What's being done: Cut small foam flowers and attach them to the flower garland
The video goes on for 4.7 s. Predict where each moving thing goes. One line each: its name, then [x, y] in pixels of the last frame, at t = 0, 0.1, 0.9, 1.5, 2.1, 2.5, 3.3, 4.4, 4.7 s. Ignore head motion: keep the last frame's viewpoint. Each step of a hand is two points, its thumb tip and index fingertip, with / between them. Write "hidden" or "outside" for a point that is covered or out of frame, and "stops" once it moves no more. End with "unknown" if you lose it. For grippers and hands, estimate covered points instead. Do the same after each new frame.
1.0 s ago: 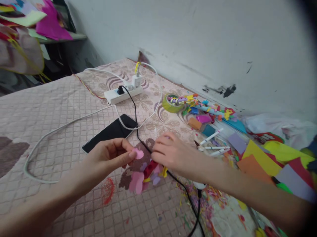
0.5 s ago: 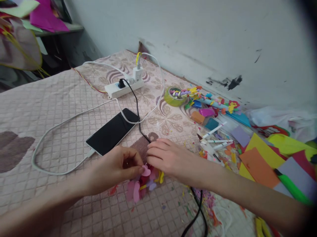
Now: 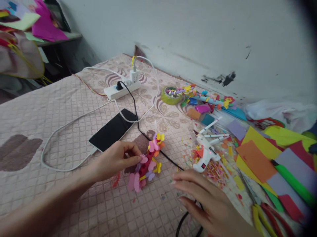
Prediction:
small pink foam flower: [144, 159] [145, 161] [147, 159] [149, 162] [144, 157] [145, 160] [136, 143] [139, 167] [141, 166]
colorful foam flower garland: [148, 163] [148, 163] [148, 163] [148, 163] [148, 163] [149, 162] [144, 151] stops
left hand: [146, 159]/[141, 163] [147, 160]/[141, 164] [148, 159]/[142, 165] [148, 161]/[145, 168] [147, 158]/[141, 162] [149, 161]/[142, 164] [137, 144]/[134, 145] [140, 165]/[136, 170] [142, 164]/[137, 171]
right hand: [185, 195]/[173, 188] [186, 204]/[175, 198] [176, 203]/[167, 200] [175, 202]/[166, 200] [175, 192]/[167, 183] [167, 180]/[163, 161] [157, 162]/[148, 150] [161, 179]/[152, 173] [159, 184]/[149, 180]

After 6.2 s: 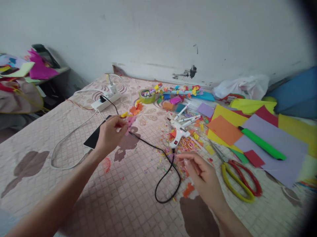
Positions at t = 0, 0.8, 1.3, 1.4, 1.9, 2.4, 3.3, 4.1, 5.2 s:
small pink foam flower: [129, 126] [180, 167] [199, 211] [198, 211] [200, 204] [206, 177] [206, 186] [194, 175] [195, 174]
colorful foam flower garland: [132, 115] [133, 123] stops
white string loop with orange foam flower: [190, 187] [190, 187] [194, 180] [198, 177] [200, 170] [203, 170] [202, 178] [190, 182] [190, 180]
left hand: [130, 127]/[127, 127] [182, 167]/[176, 169] [197, 211]/[197, 216] [195, 210]/[196, 214] [198, 202]/[198, 209] [213, 179]/[201, 180] [211, 187]/[200, 187] [197, 176]/[190, 178] [193, 172]/[190, 176]
right hand: [185, 161]/[178, 159] [200, 170]/[198, 169] [197, 166]/[197, 167] [200, 162]/[202, 163] [207, 159]/[206, 156] [211, 162]/[208, 159] [207, 164]/[204, 162] [198, 176]/[200, 180] [199, 176]/[198, 180]

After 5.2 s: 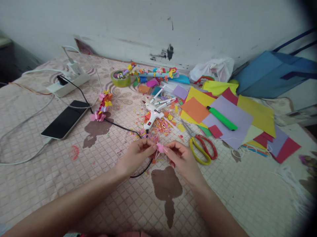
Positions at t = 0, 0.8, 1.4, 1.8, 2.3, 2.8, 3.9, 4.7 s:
small pink foam flower: [160, 148] [160, 148] [162, 158] [160, 157] [161, 157] [161, 159] [160, 177] hidden
white string loop with orange foam flower: [158, 154] [158, 155] [161, 154] [163, 152] [164, 151] [164, 151] [168, 169] [162, 173]
left hand: [159, 146]/[157, 150] [159, 147]/[157, 152] [163, 156]/[158, 162] [161, 156]/[157, 162] [162, 158]/[157, 163] [162, 160]/[156, 162] [159, 178]/[157, 180] [153, 189]/[156, 193]
right hand: [163, 149]/[164, 153] [169, 148]/[167, 162] [165, 145]/[168, 150] [168, 143]/[170, 146] [169, 143]/[170, 146] [167, 141]/[169, 142] [175, 160]/[174, 159] [176, 177]/[167, 170]

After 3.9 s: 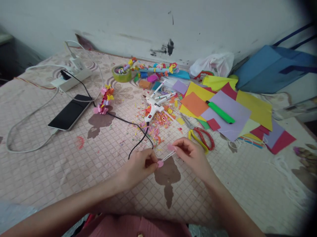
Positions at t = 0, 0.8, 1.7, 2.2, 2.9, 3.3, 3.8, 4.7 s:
small pink foam flower: [160, 164] hidden hidden hidden [150, 145] [135, 136] [130, 126] [145, 114]
white string loop with orange foam flower: [167, 157] [162, 160] stops
white hot glue gun: [154, 108] [154, 108] [154, 108] [154, 108] [154, 108] [153, 108] [155, 105] [169, 100]
left hand: [159, 164]/[157, 166] [154, 173]/[156, 177] [155, 175]/[157, 180] unknown
right hand: [174, 148]/[173, 148] [175, 164]/[167, 158] [167, 161]/[164, 161] [174, 161]/[172, 162] [159, 121]/[159, 124] [149, 111]/[153, 119] [155, 104]/[155, 109] [165, 104]/[166, 110]

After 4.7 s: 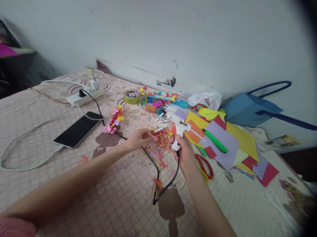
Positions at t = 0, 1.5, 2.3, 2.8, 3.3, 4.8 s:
small pink foam flower: [155, 138] [140, 149] [139, 150] [138, 151] [128, 147] [175, 199]
white string loop with orange foam flower: [171, 184] [171, 184] [171, 184] [171, 184] [171, 184] [195, 183]
white hot glue gun: [179, 130] [176, 159] [175, 161] [174, 160] [151, 120] [155, 125]
left hand: [156, 140]/[152, 141] [136, 149]/[138, 152] [135, 150]/[136, 154] [134, 151]/[136, 154] [126, 147]/[127, 148] [176, 200]/[172, 199]
right hand: [176, 135]/[176, 139] [171, 172]/[174, 178] [170, 174]/[172, 181] [169, 171]/[169, 175] [147, 124]/[147, 129] [208, 182]/[208, 183]

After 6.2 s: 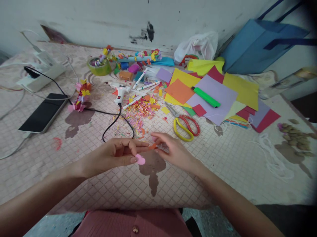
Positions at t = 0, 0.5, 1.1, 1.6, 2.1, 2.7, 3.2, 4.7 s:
small pink foam flower: [140, 159] [136, 152] [138, 159] [139, 157] [151, 152] [152, 153] [154, 149] [155, 149]
white string loop with orange foam flower: [157, 146] [151, 147] [153, 151] [150, 150] [150, 147] [153, 148] [150, 153] [152, 153]
left hand: [138, 159]/[136, 160] [136, 153]/[132, 154] [137, 160]/[134, 158] [138, 157]/[135, 158] [150, 153]/[146, 154] [153, 153]/[148, 154] [155, 149]/[151, 150] [158, 150]/[153, 148]
right hand: [158, 149]/[150, 135] [155, 148]/[146, 139] [160, 148]/[157, 151] [155, 148]/[155, 151] [155, 145]/[156, 149] [156, 144]/[159, 147] [158, 144]/[160, 147] [159, 143]/[163, 148]

